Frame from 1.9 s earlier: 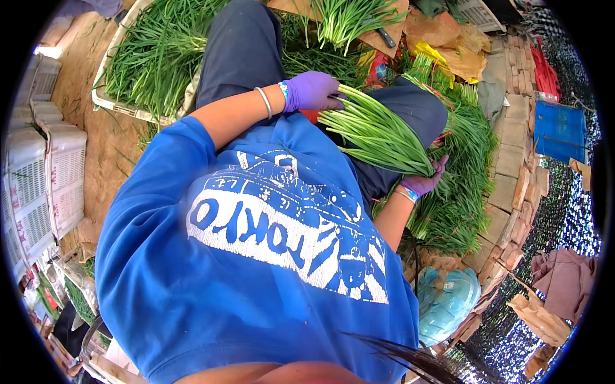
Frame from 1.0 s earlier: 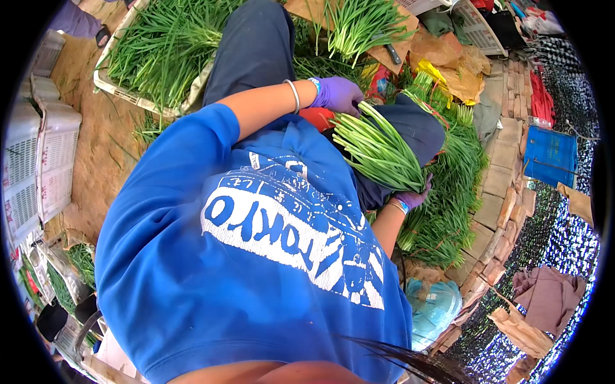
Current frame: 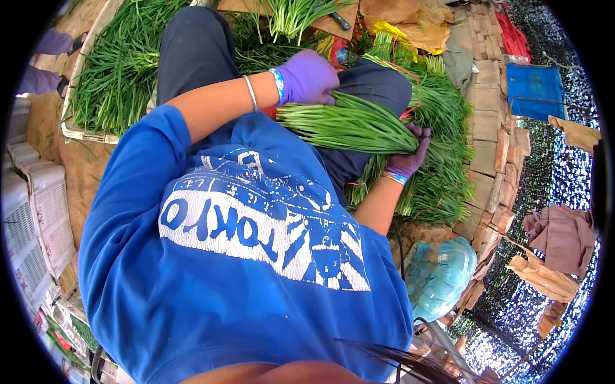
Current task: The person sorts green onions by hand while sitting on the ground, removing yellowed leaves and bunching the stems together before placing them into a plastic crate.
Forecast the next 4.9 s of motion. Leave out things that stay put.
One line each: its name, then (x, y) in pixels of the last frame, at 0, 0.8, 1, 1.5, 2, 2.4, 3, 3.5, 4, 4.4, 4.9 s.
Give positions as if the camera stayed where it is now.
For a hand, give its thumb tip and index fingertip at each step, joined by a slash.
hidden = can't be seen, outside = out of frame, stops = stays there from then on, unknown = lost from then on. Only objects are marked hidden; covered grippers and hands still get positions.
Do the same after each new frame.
bunch of green onions: (357, 126) (351, 127) (350, 124) (347, 124) (355, 132) (351, 129) (346, 119) (389, 88) (323, 20) (291, 34) (297, 16)
left hand: (334, 104)/(332, 91) (318, 108)/(339, 89) (318, 102)/(333, 90) (246, 44)/(251, 34) (312, 113)/(332, 107) (312, 106)/(323, 99) (237, 27)/(243, 22) (392, 94)/(407, 36) outside outside outside
right hand: (430, 142)/(427, 134) (422, 146)/(413, 143) (420, 146)/(412, 143) (417, 147)/(410, 144) (419, 146)/(411, 138) (415, 145)/(409, 143) (413, 148)/(407, 140) (448, 73)/(434, 55) (361, 19)/(354, 5) (294, 74)/(270, 72) (292, 83)/(294, 61)

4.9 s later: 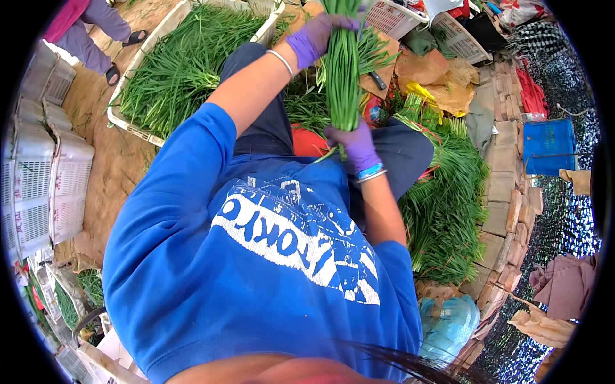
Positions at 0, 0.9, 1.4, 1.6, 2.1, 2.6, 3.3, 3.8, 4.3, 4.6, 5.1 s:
bunch of green onions: (343, 72) (432, 6) (309, 11) outside (338, 15) (337, 17) (347, 73) (366, 87) (372, 88) (374, 89) (381, 93)
left hand: (353, 26)/(364, 20) (409, 185)/(426, 175) outside outside (331, 29)/outside (351, 30)/outside (277, 33)/(325, 45) (310, 76)/(329, 60) (322, 78)/(323, 58) (326, 75)/(329, 48) (328, 71)/(332, 34)
right hand: (331, 132)/(335, 112) (487, 13)/outside (317, 47)/(334, 5) (297, 22)/outside (321, 38)/(322, 27) (312, 16)/(315, 8) (412, 91)/(404, 74) (431, 115)/(422, 95) (431, 118)/(426, 98) (431, 120)/(439, 119) (438, 132)/(446, 128)

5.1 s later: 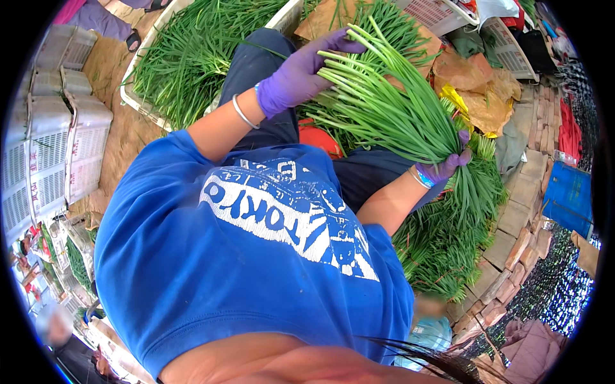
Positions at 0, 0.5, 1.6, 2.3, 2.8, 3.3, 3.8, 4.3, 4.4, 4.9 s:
bunch of green onions: (402, 110) (393, 119) (399, 112) (379, 119) (397, 108) (399, 99) (402, 88) (405, 76) (426, 125) (416, 124)
left hand: (344, 77)/(354, 33) (334, 81)/(349, 48) (237, 11)/(243, 3) (351, 54)/(358, 51) (363, 51)/outside unknown
right hand: (457, 162)/(467, 160) (439, 144)/(440, 137) (448, 125)/(451, 120) (395, 110)/(393, 107) (419, 119)/(415, 110) (424, 102)/(419, 91) (422, 93)/(419, 85) (441, 86)/(435, 78) (444, 131)/(441, 124) (410, 114)/(408, 110)

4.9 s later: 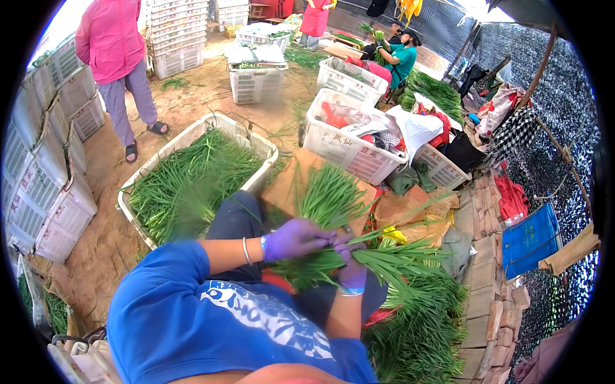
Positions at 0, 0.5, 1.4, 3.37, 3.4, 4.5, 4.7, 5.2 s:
bunch of green onions: (351, 259) (349, 260) (359, 198) (369, 199) (372, 203) (394, 190) (353, 164) (299, 194)
left hand: (321, 250)/(334, 230) (313, 248)/(319, 240) (314, 184)/(321, 172) (311, 222)/(315, 228) (311, 224)/(315, 229) (345, 240)/(335, 182) (344, 221)/(325, 177) (312, 190)/(313, 164)
right hand: (344, 252)/(343, 250) (330, 246)/(332, 245) (399, 126)/(391, 127) (401, 156)/(394, 154) (401, 159)/(394, 157) (396, 176)/(393, 177) (329, 177)/(344, 163) (312, 225)/(325, 201)

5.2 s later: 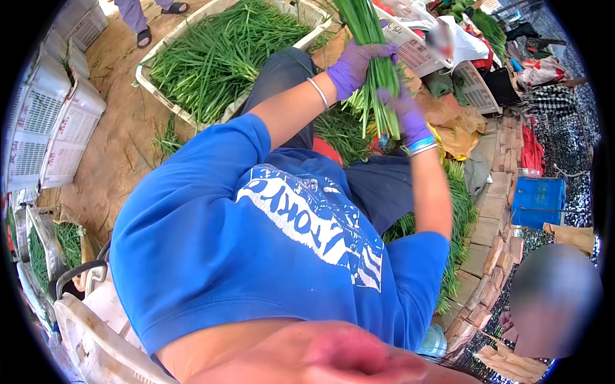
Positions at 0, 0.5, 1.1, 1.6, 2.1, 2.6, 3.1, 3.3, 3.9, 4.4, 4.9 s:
bunch of green onions: (373, 58) (398, 86) (405, 120) (402, 136) (391, 130) (420, 123) hidden hidden hidden (396, 100) (385, 99)
left hand: (394, 55)/(392, 33) (404, 100)/(408, 92) (373, 88)/(374, 89) (359, 145)/(365, 151) (362, 176)/(355, 190) (323, 129)/(342, 110) (439, 144)/(514, 113) (412, 157)/(484, 151) (430, 83)/(485, 68) (475, 28)/(494, 19) (391, 63)/(396, 62)
right hand: (384, 90)/(394, 72) (351, 127)/(353, 119) (378, 136)/(371, 133) (370, 142)/(361, 135) (365, 146)/(358, 136) (362, 149)/(365, 137) (355, 143)/(358, 132) (350, 153)/(356, 140) (348, 149)/(351, 140) (344, 150)/(348, 138) (343, 152)/(343, 142)

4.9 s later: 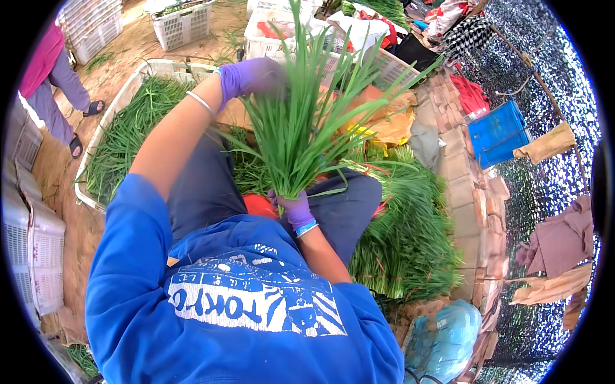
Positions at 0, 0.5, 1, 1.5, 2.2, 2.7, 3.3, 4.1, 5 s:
bunch of green onions: (296, 130) (289, 131) (293, 127) (292, 129) (285, 133) (268, 135) (264, 135) (269, 138) (271, 139)
left hand: (280, 95)/(286, 90) (302, 98)/(301, 90) (286, 85)/(285, 83) (292, 78)/(299, 78) (275, 62)/(285, 58) (151, 40)/(180, 12) (225, 94)/(224, 58) (178, 82)/(186, 49) (233, 93)/(251, 89)
right hand: (278, 199)/(275, 190) (275, 201)/(272, 192) (276, 200)/(274, 190) (274, 200)/(272, 189) (272, 204)/(269, 193) (268, 207)/(264, 197) stops

